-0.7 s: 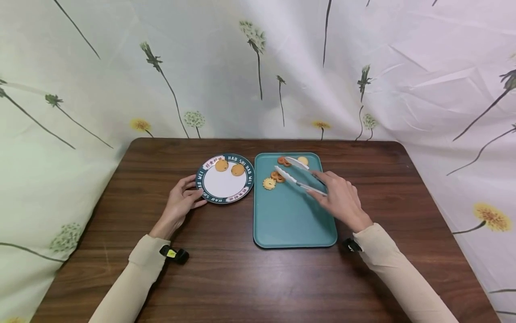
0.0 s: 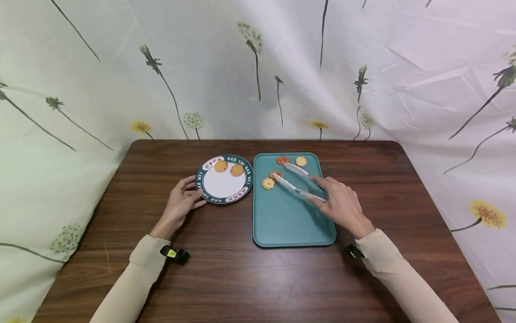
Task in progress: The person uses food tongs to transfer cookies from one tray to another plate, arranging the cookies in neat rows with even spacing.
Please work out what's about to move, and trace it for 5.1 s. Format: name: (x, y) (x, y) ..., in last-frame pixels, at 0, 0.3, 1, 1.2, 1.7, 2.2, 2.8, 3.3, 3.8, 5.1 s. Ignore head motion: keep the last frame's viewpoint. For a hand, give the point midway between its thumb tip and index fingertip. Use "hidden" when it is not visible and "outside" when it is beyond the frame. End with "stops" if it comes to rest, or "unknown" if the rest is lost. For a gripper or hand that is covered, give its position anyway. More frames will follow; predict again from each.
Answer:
white-tipped food tongs: (300, 183) (300, 184) (300, 185) (300, 185) (300, 185) (298, 183) (291, 179) (280, 179) (269, 182) (262, 185)
brown pretzel-shaped cookie: (277, 176) (277, 176) (277, 176) (277, 176) (277, 176) (277, 173) (269, 168) (258, 169) (248, 174) (239, 179)
right hand: (298, 188) (299, 189) (298, 190) (296, 189) (295, 189) (294, 189) (288, 184) (277, 184) (267, 187) (259, 190)

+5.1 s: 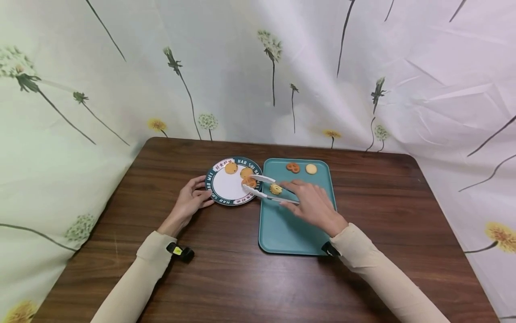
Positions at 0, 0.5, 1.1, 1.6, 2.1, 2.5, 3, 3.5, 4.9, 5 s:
white-tipped food tongs: (272, 189) (271, 189) (271, 189) (276, 184) (281, 181) (287, 181) (291, 185) (294, 190) (300, 199) (300, 199)
right hand: (268, 194) (268, 192) (268, 192) (274, 188) (279, 185) (285, 185) (288, 189) (290, 193) (295, 202) (295, 203)

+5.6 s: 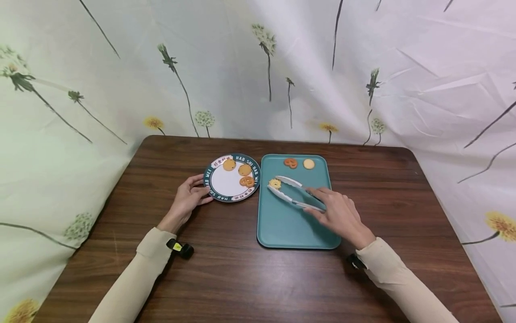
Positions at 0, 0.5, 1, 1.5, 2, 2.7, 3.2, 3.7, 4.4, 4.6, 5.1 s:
white-tipped food tongs: (298, 195) (298, 194) (297, 192) (293, 189) (287, 184) (277, 179) (267, 180) (258, 183) stops
yellow speckled cookie: (275, 184) (275, 184) (273, 182) (270, 178) (263, 175) (253, 170) (245, 171) (235, 176) (232, 179) stops
right hand: (294, 199) (294, 200) (292, 197) (290, 192) (284, 189) (274, 184) (264, 185) (253, 186) stops

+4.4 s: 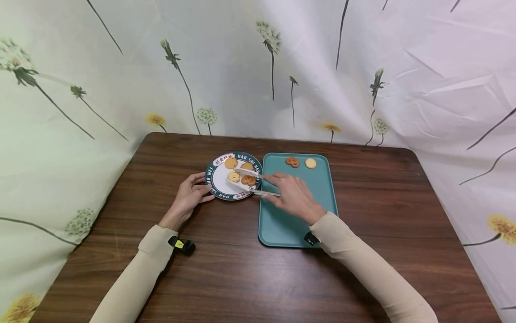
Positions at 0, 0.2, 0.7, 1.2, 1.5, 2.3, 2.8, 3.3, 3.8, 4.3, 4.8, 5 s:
white-tipped food tongs: (257, 183) (257, 183) (258, 183) (259, 182) (261, 181) (282, 175) (293, 173) (300, 171) (306, 169) (310, 170) stops
right hand: (251, 187) (251, 186) (251, 186) (253, 185) (256, 184) (276, 178) (288, 175) (295, 173) (301, 171) (305, 173) stops

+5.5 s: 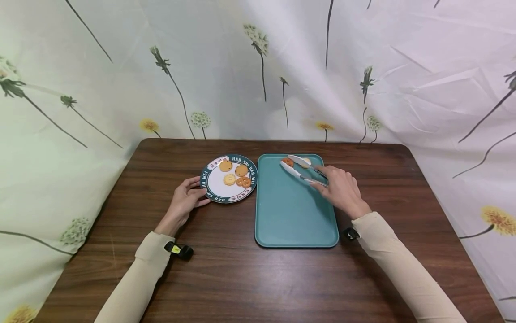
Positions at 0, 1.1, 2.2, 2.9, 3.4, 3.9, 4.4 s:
white-tipped food tongs: (306, 171) (305, 171) (291, 171) (276, 178) (263, 188) (255, 193) (253, 194)
brown pretzel-shaped cookie: (288, 162) (285, 162) (271, 162) (255, 169) (240, 180) (232, 187) (230, 189)
right hand: (302, 176) (300, 175) (288, 176) (273, 182) (260, 191) (252, 196) (250, 197)

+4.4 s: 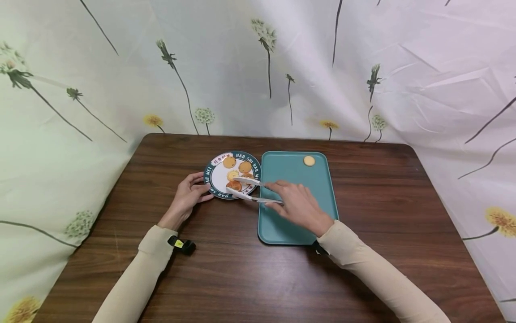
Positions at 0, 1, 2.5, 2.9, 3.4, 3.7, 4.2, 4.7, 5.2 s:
white-tipped food tongs: (257, 191) (257, 191) (286, 176) (295, 175) (307, 173) (313, 171) (322, 171) (326, 171) (327, 171)
right hand: (253, 194) (254, 194) (283, 180) (292, 179) (303, 176) (309, 175) (318, 175) (322, 174) (325, 174)

